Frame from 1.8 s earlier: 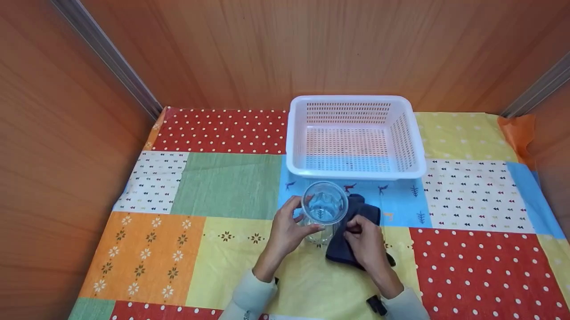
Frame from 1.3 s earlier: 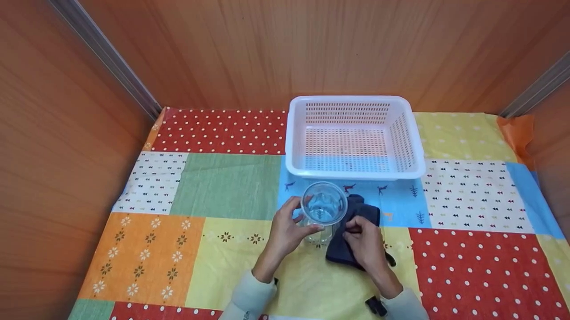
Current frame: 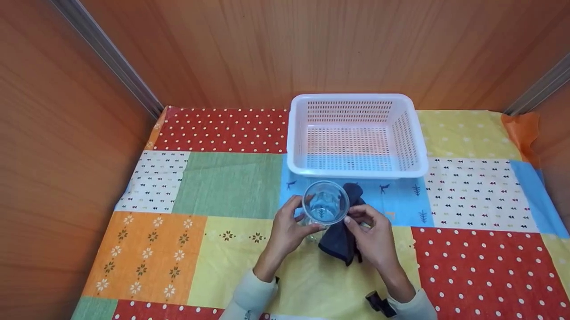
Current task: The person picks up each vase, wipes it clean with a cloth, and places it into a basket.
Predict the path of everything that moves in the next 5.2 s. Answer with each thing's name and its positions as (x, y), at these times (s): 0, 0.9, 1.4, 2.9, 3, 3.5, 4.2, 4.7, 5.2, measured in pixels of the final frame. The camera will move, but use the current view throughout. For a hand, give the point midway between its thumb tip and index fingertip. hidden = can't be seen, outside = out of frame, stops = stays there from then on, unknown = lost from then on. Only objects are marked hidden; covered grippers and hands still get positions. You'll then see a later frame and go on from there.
dark folded cloth: (341, 228) (349, 223) (372, 239) (365, 261) stops
right hand: (342, 215) (348, 211) (374, 221) (383, 240) (385, 244) (383, 250) (392, 248) (388, 257) (387, 259)

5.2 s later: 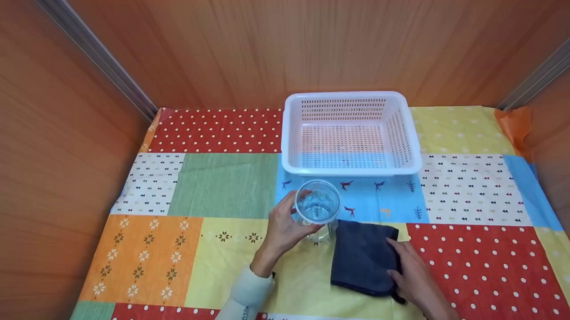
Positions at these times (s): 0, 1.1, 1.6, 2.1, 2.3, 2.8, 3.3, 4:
clear glass vase: (317, 210) (306, 191) (302, 163) (315, 134) (324, 130) (328, 134) (328, 141) (330, 143)
left hand: (314, 205) (303, 188) (298, 162) (310, 136) (316, 133) (332, 134) (339, 140) (344, 141)
right hand: (383, 256) (391, 187) (389, 181) (387, 177) stops

